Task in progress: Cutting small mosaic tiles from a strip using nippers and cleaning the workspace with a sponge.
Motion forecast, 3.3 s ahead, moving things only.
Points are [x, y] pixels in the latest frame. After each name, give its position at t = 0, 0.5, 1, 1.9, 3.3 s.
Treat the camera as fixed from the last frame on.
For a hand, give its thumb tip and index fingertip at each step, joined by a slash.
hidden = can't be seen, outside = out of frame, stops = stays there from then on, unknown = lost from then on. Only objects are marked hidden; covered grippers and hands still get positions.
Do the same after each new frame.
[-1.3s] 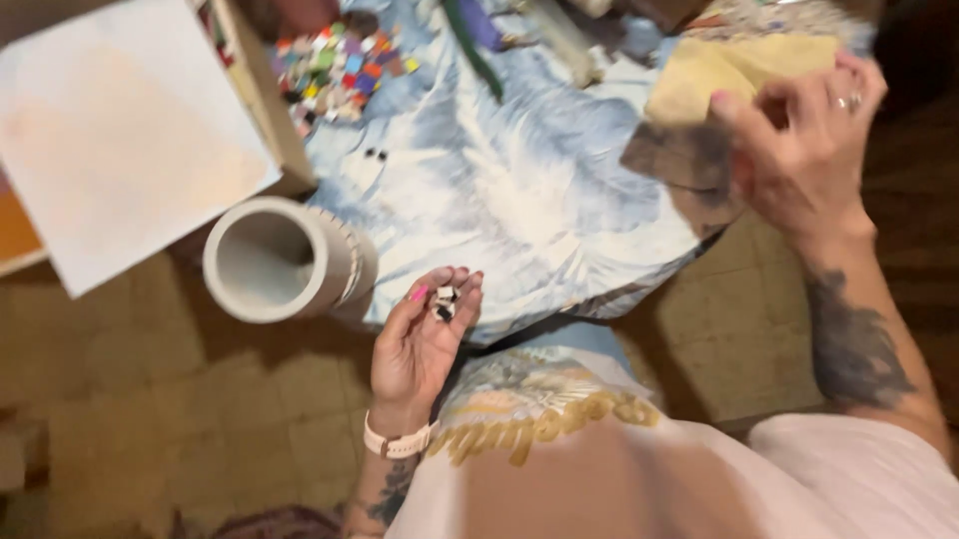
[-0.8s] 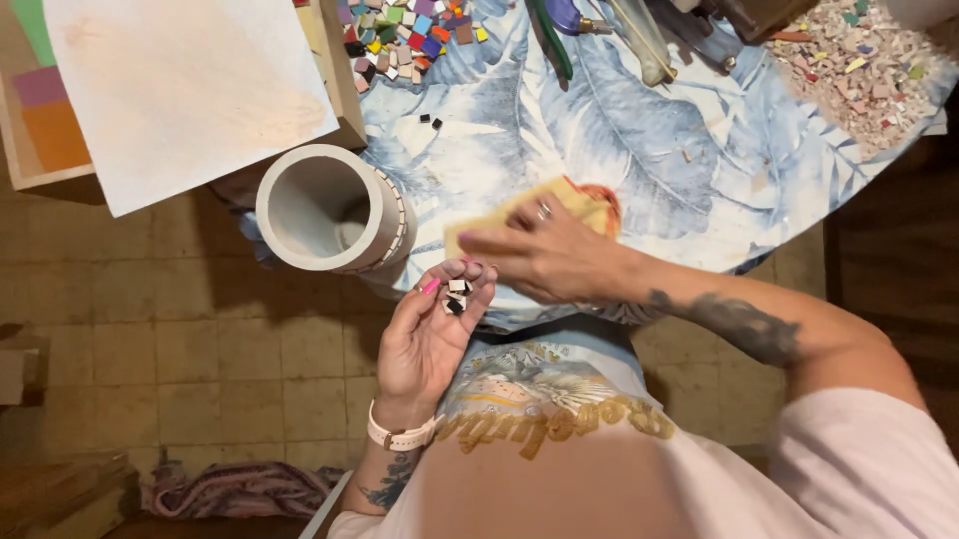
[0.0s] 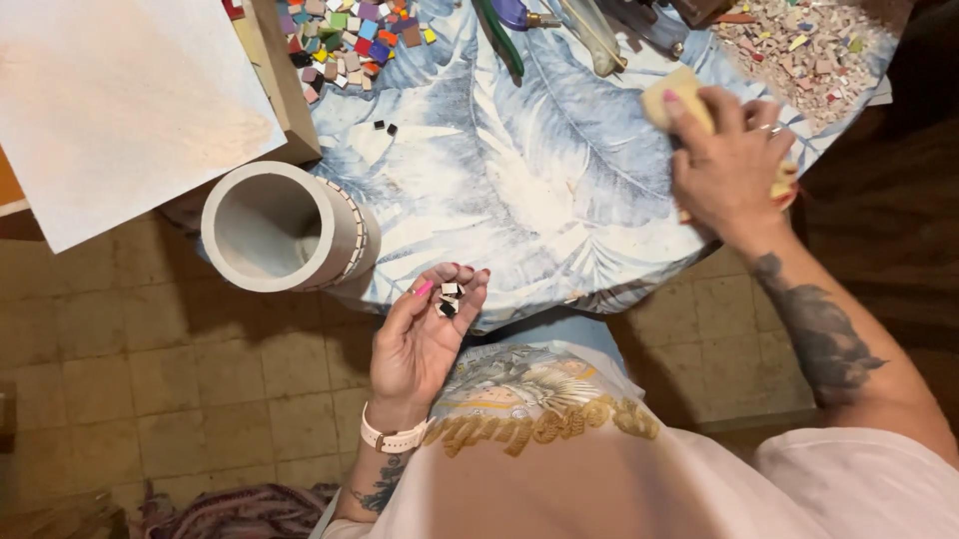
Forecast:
yellow cloth with orange edge: [716, 138] [684, 137] [471, 216] [730, 130] [771, 124]
handful of small black and white tiles: [448, 298] [418, 300] [419, 311] [447, 298] [443, 314]
left hand: [426, 289]/[452, 275] [396, 292]/[420, 276] [394, 305]/[421, 282] [427, 287]/[452, 277] [417, 305]/[445, 283]
right hand: [677, 147]/[668, 96] [673, 156]/[652, 128] [451, 253]/[415, 252] [679, 144]/[668, 87] [547, 191]/[535, 142]

